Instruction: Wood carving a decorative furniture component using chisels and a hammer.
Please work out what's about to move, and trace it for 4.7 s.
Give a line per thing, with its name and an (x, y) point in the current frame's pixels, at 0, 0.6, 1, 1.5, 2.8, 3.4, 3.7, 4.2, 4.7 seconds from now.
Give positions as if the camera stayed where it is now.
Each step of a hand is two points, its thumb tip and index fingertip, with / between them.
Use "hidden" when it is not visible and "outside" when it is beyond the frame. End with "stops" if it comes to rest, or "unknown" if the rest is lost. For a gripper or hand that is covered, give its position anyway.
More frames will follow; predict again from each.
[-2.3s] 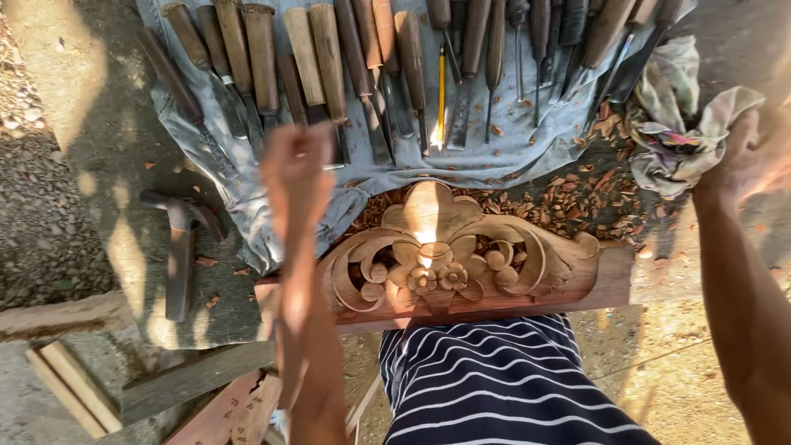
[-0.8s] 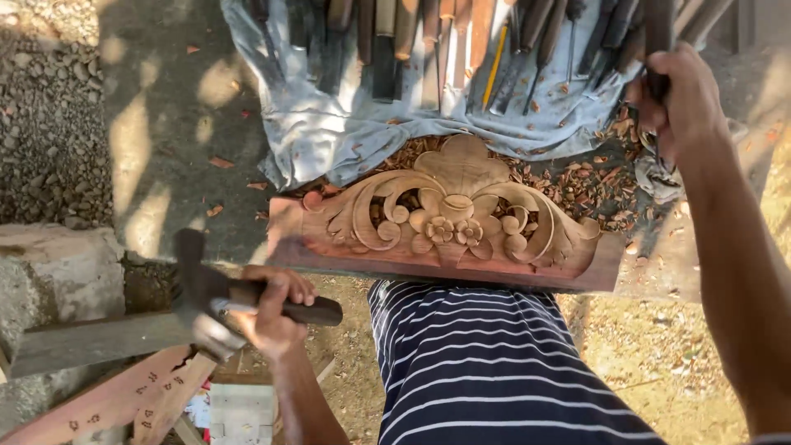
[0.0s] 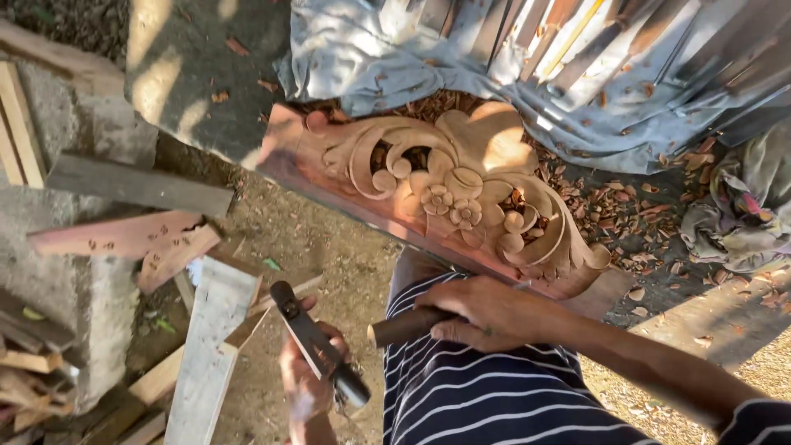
claw hammer: (315, 344) (370, 353) (366, 347) (366, 317) (512, 127) outside outside outside outside
dark-handled chisel: (426, 323) (626, 158) (775, 110) (785, 27) hidden hidden hidden hidden hidden
narrow gouge with light brown handle: hidden hidden hidden hidden (700, 152) (669, 140) hidden hidden hidden
left hand: (329, 353)/(318, 309) (390, 342)/(384, 343) (384, 339)/(377, 339) (386, 324)/(379, 323) (463, 153)/(482, 100) (652, 117)/(737, 41) (746, 108)/outside (761, 119)/outside (749, 132)/outside
right hand: (434, 336)/(418, 310) (618, 170)/(612, 168) (757, 131)/(749, 150) (773, 11)/outside (708, 112)/(714, 117) (655, 108)/(648, 125) (598, 151)/(610, 144) (594, 154)/(611, 143) (587, 158)/(598, 152)

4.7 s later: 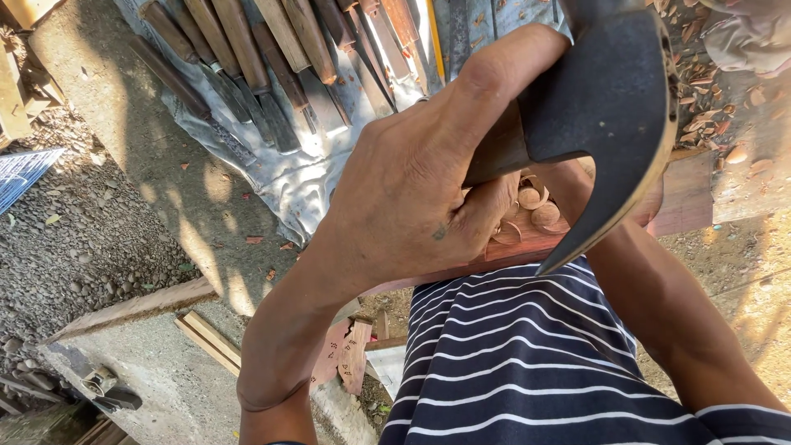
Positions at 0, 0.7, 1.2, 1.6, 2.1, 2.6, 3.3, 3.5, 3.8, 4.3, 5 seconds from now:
claw hammer: (569, 111) (554, 34) (494, 56) (417, 54) (454, 93) (318, 111) (409, 151) (345, 149) (346, 176) (384, 184) (283, 241)
narrow gouge with light brown handle: hidden (533, 67) (484, 124) (475, 113) (475, 139) (449, 110) (430, 128) (425, 133) (420, 146) (451, 165) (366, 128)
left hand: (488, 163)/(528, 68) (509, 76)/outside (444, 110)/(471, 21) (429, 97)/(414, 18) (432, 133)/(436, 25) (372, 135)/(334, 66) (412, 187)/(346, 123) (383, 190)/(336, 140) (376, 198)/(321, 138) (390, 221)/(346, 159) (308, 251)/(239, 216)
right hand: (507, 119)/(508, 110) (497, 81)/(498, 93) (464, 98)/(463, 106) (441, 105)/(451, 103) (433, 109)/(440, 109) (425, 132)/(433, 130) (422, 157)/(448, 130) (421, 169)/(441, 158) (416, 183)/(414, 177) (422, 196)/(416, 182) (341, 146)/(358, 149)

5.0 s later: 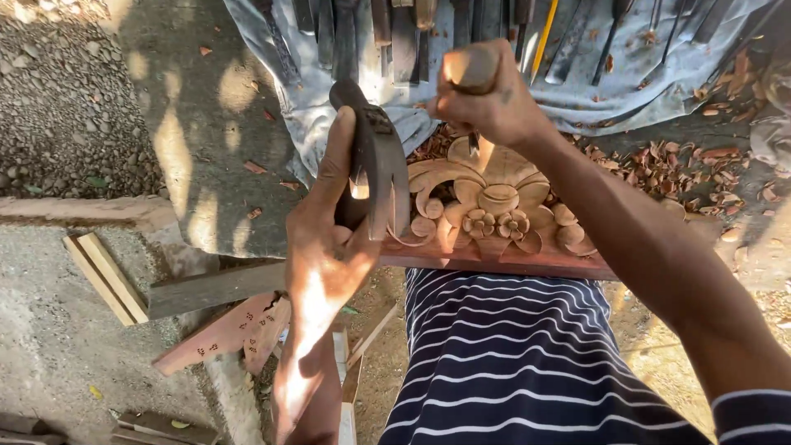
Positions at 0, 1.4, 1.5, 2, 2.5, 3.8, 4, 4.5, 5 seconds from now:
claw hammer: (367, 167) (352, 59) (426, 63) (463, 37) (510, 70) (539, 108) (525, 115) (522, 72) (298, 129)
narrow gouge with light brown handle: (472, 89) (450, 90) (458, 110) (470, 97) (503, 122) hidden hidden (610, 87) (426, 151)
left hand: (383, 189)/(338, 117) (373, 78)/(343, 2) (400, 91)/(382, 16) (428, 125)/(455, 30) (478, 81)/(509, 7) (534, 119)/(604, 52) (522, 113)/(603, 55) (509, 109)/(536, 23) (330, 158)/(275, 76)
right hand: (436, 97)/(451, 107) (420, 113)/(426, 114) (424, 110)/(426, 105) (454, 94)/(446, 81) (482, 63)/(484, 65) (512, 102)/(523, 83) (500, 110)/(514, 83) (595, 68)/(604, 68) (388, 168)/(376, 122)

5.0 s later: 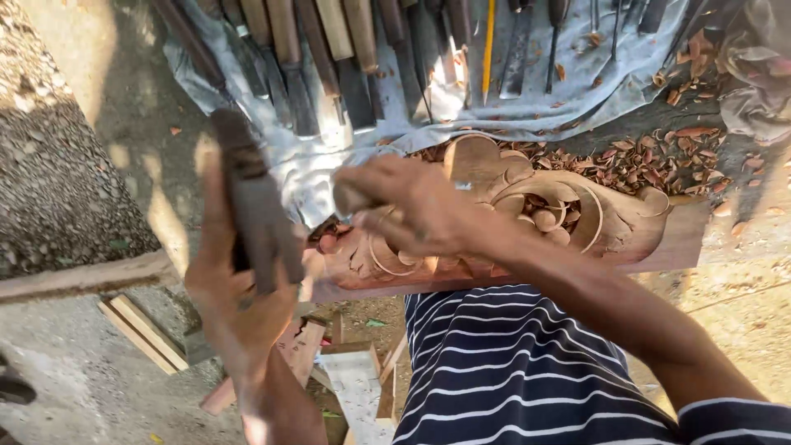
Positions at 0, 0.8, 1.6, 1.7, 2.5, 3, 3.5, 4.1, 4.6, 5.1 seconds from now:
claw hammer: (253, 210) (235, 189) (310, 168) (258, 167) (325, 206) (348, 213) (359, 232) (351, 252) (314, 255) (345, 218)
narrow gouge with light brown handle: (389, 194) (394, 138) (394, 143) (389, 130) (399, 165) (412, 175) (413, 184) (444, 228) (388, 185) (398, 164)
left hand: (292, 227)/(219, 170) (299, 204)/(192, 149) (333, 170)/(317, 127) (341, 175)/(318, 129) (346, 224)/(325, 185) (363, 224)/(329, 184) (378, 242)/(328, 207) (370, 263)/(326, 225) (342, 268)/(282, 228) (362, 235)/(314, 196)
right hand: (355, 218)/(336, 176) (372, 151)/(358, 116) (378, 137)/(363, 110) (369, 136)/(353, 115) (363, 150)/(370, 170) (364, 172)/(370, 179) (384, 212)/(381, 188) (401, 246)/(424, 255) (356, 185)/(376, 199) (354, 156)/(373, 171)

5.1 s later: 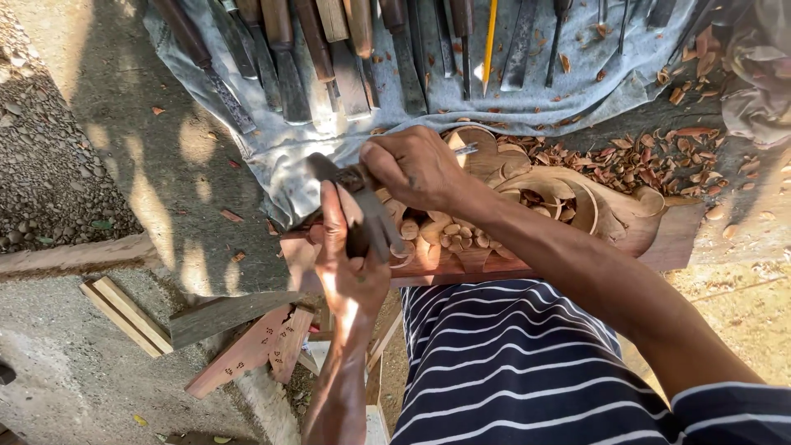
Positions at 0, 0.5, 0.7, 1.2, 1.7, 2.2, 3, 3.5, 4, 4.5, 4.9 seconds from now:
claw hammer: (356, 216) (357, 234) (337, 242) (355, 242) (337, 276) (233, 224) (230, 224) (232, 230) (226, 195) (242, 198) (242, 199)
narrow gouge with light brown handle: (414, 163) (410, 180) (418, 179) (426, 176) (485, 241) (534, 274) (631, 266) (631, 264) (637, 19) outside outside
left hand: (372, 234)/(326, 193) (373, 246)/(337, 210) (373, 258)/(339, 229) (394, 264)/(374, 250) (361, 276)/(340, 251) (247, 229)/(205, 204) (244, 225)/(200, 208) (243, 231)/(199, 206) (238, 202)/(190, 167) (253, 203)/(209, 169) (255, 206)/(208, 176)
right hand: (369, 152)/(387, 168) (369, 172)/(395, 192) (375, 181)/(403, 194) (377, 202)/(402, 201) (440, 262)/(474, 263) (503, 300)/(528, 274) (593, 274)/(639, 237) (593, 274)/(636, 245) outside outside outside

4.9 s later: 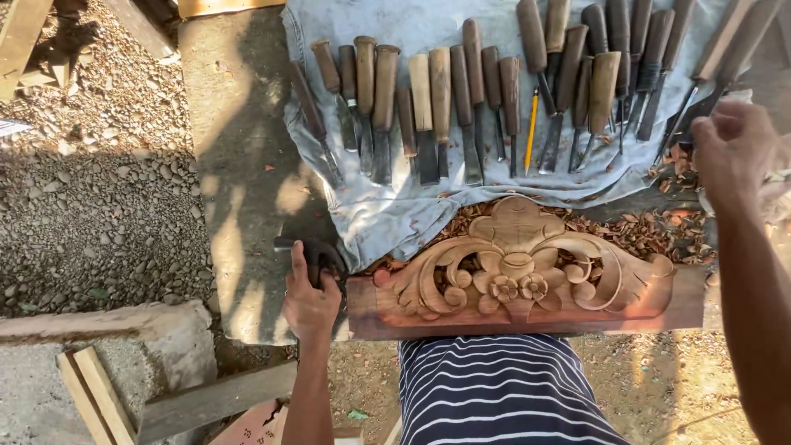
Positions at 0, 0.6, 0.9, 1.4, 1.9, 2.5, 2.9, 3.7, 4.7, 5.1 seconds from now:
claw hammer: (314, 266) (320, 262) (316, 257) (316, 255) (232, 261) (251, 254) (253, 248) (408, 232) (536, 170) (548, 169)
wide gouge with dark brown handle: (560, 109) (560, 109) (560, 109) (560, 109) (560, 109) (568, 123) (612, 140) (550, 206) hidden hidden
left hand: (321, 274)/(292, 241) (327, 264)/(299, 233) (324, 265)/(300, 233) (325, 264)/(299, 231) (236, 246)/(234, 248) (280, 230)/(271, 234) (282, 230)/(271, 230) (408, 249)/(400, 231) (594, 168)/(624, 140) (558, 148)/(579, 102)
right hand: (701, 127)/(722, 113) (524, 197)/(530, 184) (381, 216)/(379, 198) (476, 154)/(485, 140) (534, 134)/(540, 128) (555, 138)/(580, 126) (552, 178)/(549, 174) (505, 210)/(506, 205) (495, 219)/(501, 207) (497, 231)/(503, 222)

